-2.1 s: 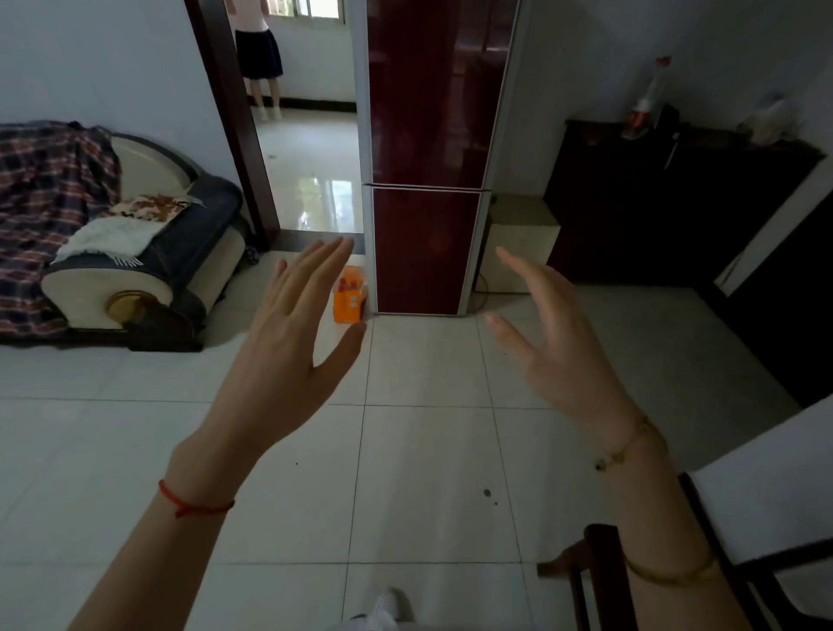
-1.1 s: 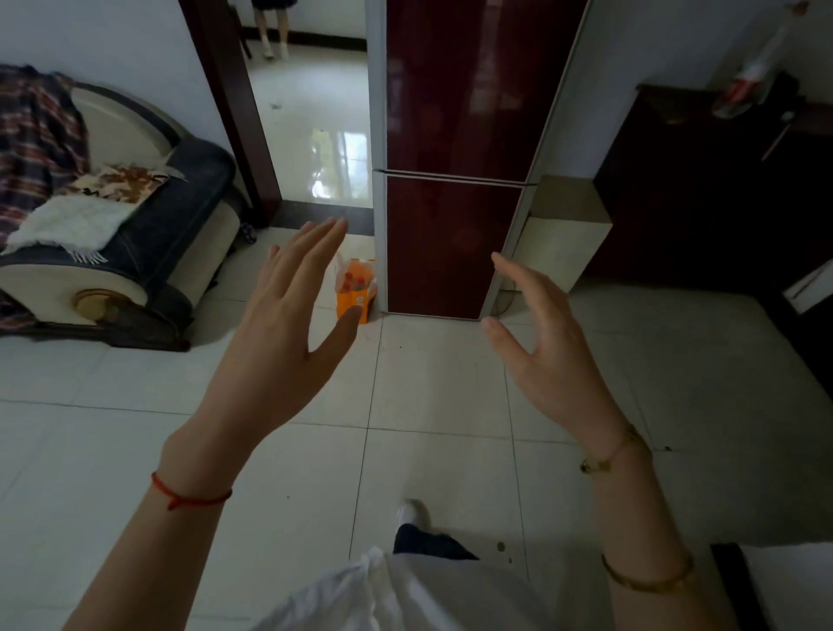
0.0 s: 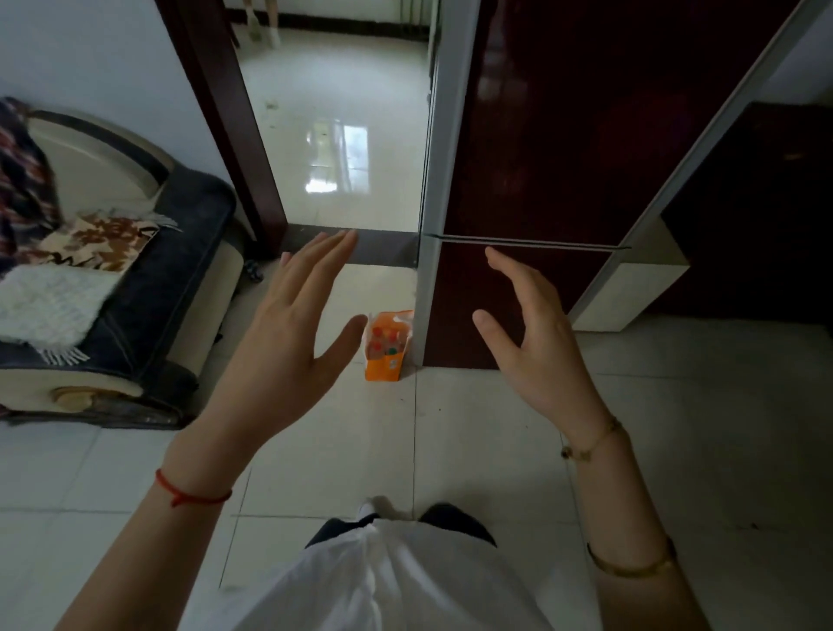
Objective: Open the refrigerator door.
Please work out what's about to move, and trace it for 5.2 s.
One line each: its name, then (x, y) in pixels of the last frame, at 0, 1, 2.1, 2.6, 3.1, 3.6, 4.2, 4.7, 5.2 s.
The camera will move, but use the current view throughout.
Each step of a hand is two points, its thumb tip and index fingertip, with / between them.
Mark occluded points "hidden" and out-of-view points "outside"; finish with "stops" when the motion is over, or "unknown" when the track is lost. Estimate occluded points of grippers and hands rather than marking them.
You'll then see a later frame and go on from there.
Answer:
dark red upper refrigerator door: (586, 117) (586, 117) (597, 44) (596, 60) (635, 107) (704, 121) (829, 106) outside outside
left hand: (365, 320)/(348, 238) (424, 135)/(417, 83) (449, 63)/(444, 35) (458, 73)/(458, 75) (501, 125)/(518, 115) (563, 138)/(595, 101) (688, 174)/(736, 137) (831, 221)/outside outside
right hand: (477, 312)/(489, 252) (469, 156)/(483, 115) (466, 87)/(493, 45) (479, 90)/(518, 58) (522, 120)/(588, 107) (614, 174)/(691, 150) (796, 237)/outside outside outside

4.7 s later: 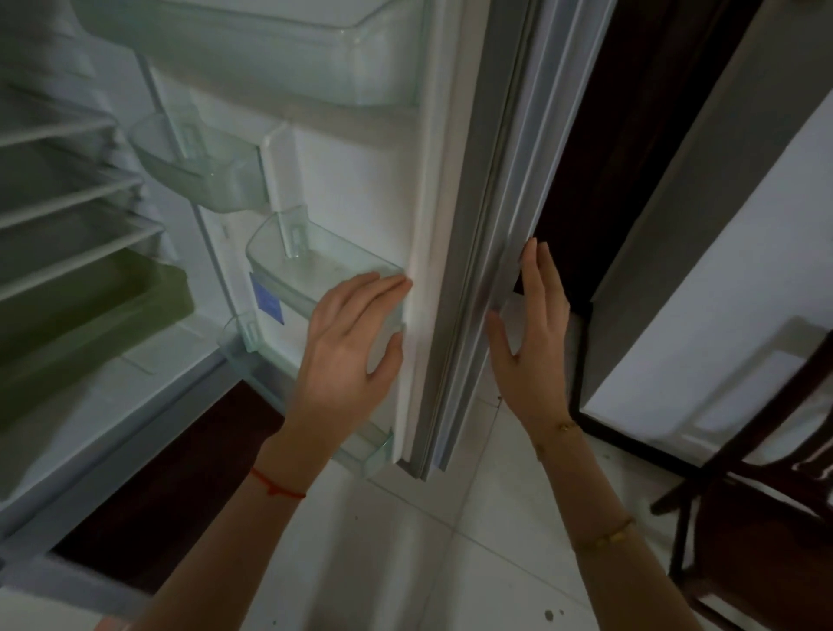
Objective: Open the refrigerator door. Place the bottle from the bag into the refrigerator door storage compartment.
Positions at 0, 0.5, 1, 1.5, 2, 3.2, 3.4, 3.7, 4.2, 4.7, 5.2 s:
dark red upper refrigerator door: (358, 195) (393, 176) (399, 146) (393, 121) (384, 115) (384, 120) (395, 128) stops
left hand: (393, 330)/(400, 284) (446, 280)/(462, 236) (474, 236)/(490, 201) (484, 203)/(488, 174) (476, 187)/(477, 156) (474, 178)/(469, 147) (482, 180)/(473, 148) (473, 203)/(453, 173) (447, 289)/(414, 259) (397, 435)/(343, 431) outside
right hand: (495, 308)/(535, 248) (533, 253)/(561, 202) (528, 215)/(555, 168) (526, 186)/(537, 143) (505, 164)/(512, 121) (497, 152)/(493, 123) (500, 165)/(493, 141) (495, 195)/(485, 174) (468, 250)/(451, 229) (404, 343)/(375, 324) (295, 504)/(250, 493)

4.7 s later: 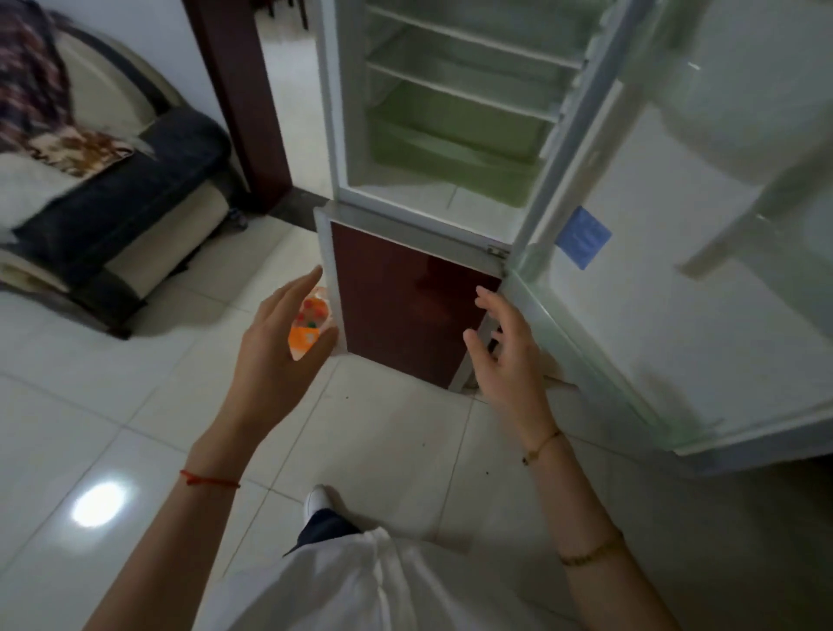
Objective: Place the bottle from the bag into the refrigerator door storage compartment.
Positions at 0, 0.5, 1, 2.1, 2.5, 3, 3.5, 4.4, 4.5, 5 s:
orange bag with white handles: (310, 327) (310, 327) (310, 327) (314, 316) (326, 329) (321, 329) (295, 318) (302, 324) (308, 324) (337, 339)
red-capped water bottle: hidden hidden hidden (279, 278) (279, 278) (279, 278) (252, 267) (235, 236) (241, 236) (275, 242)
red-capped water bottle: hidden hidden hidden (281, 261) (281, 261) (281, 261) (261, 245) (254, 219) (261, 222) (299, 238)
green-capped water bottle: hidden (308, 323) (308, 323) (308, 323) (308, 323) (308, 323) (281, 308) (281, 310) (284, 313) (318, 329)
red-capped water bottle: hidden hidden hidden (306, 294) (306, 294) (306, 294) (273, 269) (270, 255) (276, 259) (309, 282)
left hand: (334, 331)/(318, 270) (164, 301)/(146, 254) (173, 257)/(160, 229) (268, 263)/(258, 261) (290, 284)/(287, 289) (281, 273)/(279, 279) (244, 233)/(245, 237) (222, 182)/(207, 168) (229, 179)/(217, 167) (280, 179)/(254, 154)
right hand: (470, 332)/(479, 290) (297, 285)/(302, 252) (286, 258)/(289, 242) (305, 268)/(309, 270) (311, 292)/(323, 292) (315, 289)/(321, 295) (291, 259)/(294, 270) (319, 256)/(302, 258) (330, 263)/(312, 263) (364, 299)/(353, 302)

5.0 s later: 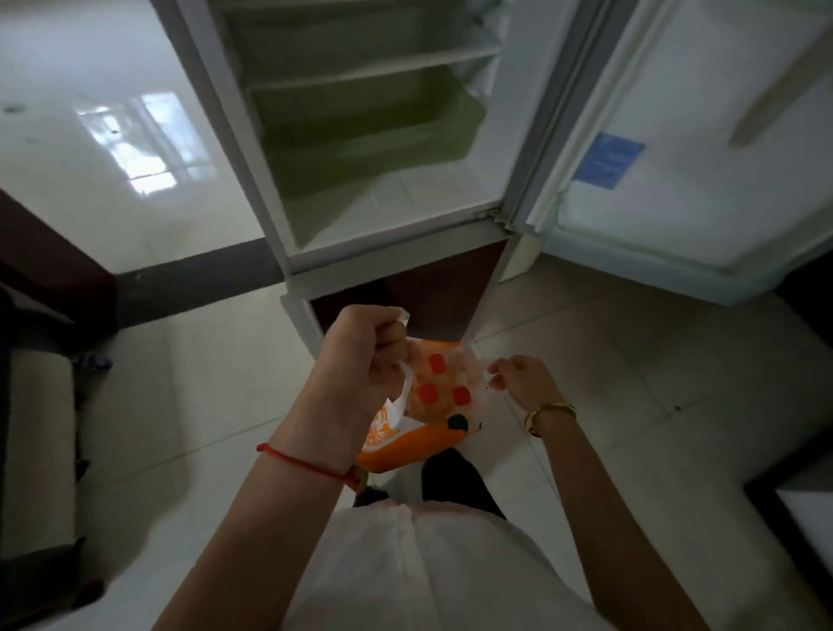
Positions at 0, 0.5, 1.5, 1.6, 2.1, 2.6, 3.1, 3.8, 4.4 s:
orange bag with white handles: (423, 406) (577, 367) (710, 249) (708, 238) (679, 227) (682, 212) (709, 197) (689, 219) (710, 212)
red-capped water bottle: (427, 394) (561, 360) (652, 244) (686, 214) (656, 167) (612, 181) (622, 177) stops
red-capped water bottle: (436, 367) (569, 333) (652, 249) (659, 241) (644, 238) (648, 227) (668, 219) (567, 292) (711, 204)
green-capped water bottle: (456, 423) (571, 392) (664, 281) (662, 278) (649, 270) (664, 249) (693, 232) (702, 244) (717, 231)
red-capped water bottle: (459, 397) (577, 349) (669, 275) (667, 273) (654, 275) (660, 260) (676, 255) (669, 267) (664, 279)
left hand: (401, 326)/(379, 327) (536, 285)/(530, 285) (632, 183)/(655, 176) (625, 182)/(654, 171) (611, 180)/(614, 171) (623, 178)/(625, 171) (632, 169)/(668, 155) (615, 164)/(619, 151) (640, 157)/(646, 148)
right hand: (500, 363)/(491, 374) (518, 365)/(521, 361) (670, 219)/(678, 217) (704, 187)/(715, 184) (672, 136)/(680, 130) (611, 141)/(637, 149) (601, 273)/(604, 290) (576, 275)/(576, 291) (744, 171)/(757, 167)

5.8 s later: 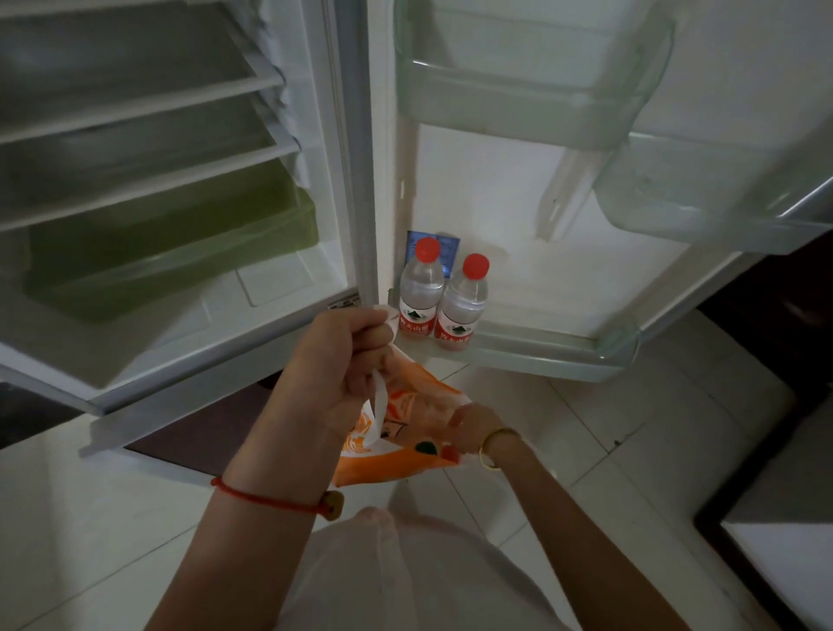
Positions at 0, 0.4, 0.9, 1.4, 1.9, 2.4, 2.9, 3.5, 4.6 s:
orange bag with white handles: (397, 423) (389, 449) (407, 448) (400, 449) (399, 439) (413, 459) (392, 489) (402, 482) (567, 458)
green-capped water bottle: (424, 448) (416, 440) (451, 401) (544, 313) (503, 312) stops
red-capped water bottle: (448, 453) hidden hidden hidden hidden hidden hidden (432, 449) (621, 322)
left hand: (388, 320)/(369, 321) (372, 325)/(347, 331) (391, 320)/(363, 327) (394, 309)/(375, 315) (383, 317)/(359, 323) (399, 329)/(380, 334) (399, 342)/(366, 353) (391, 345)/(359, 350) (535, 345)/(525, 353)
right hand: (445, 433)/(454, 432) (397, 448)/(414, 452) (455, 376)/(470, 388) (559, 273)/(579, 281) (507, 278)/(525, 282) (481, 372)/(492, 392) (442, 501)/(444, 494) (440, 444)/(447, 444) (611, 274)/(617, 284)

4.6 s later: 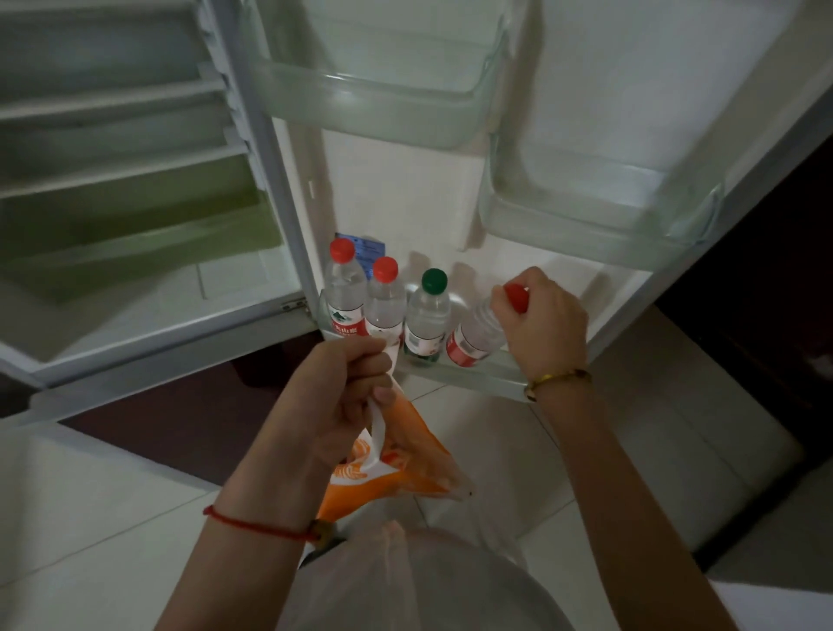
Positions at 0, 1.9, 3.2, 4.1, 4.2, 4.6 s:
orange bag with white handles: (391, 458) (469, 487) (464, 459) (357, 473) (328, 477) (232, 492)
left hand: (386, 343)/(357, 346) (398, 366)/(383, 378) (426, 371)/(421, 382) (300, 411)/(310, 418) (272, 422)/(286, 421) (191, 464)/(200, 463)
right hand: (500, 283)/(511, 295) (456, 432)/(462, 437) (530, 309)/(541, 304) (382, 391)/(391, 393) (354, 398)/(361, 400) (256, 436)/(262, 440)

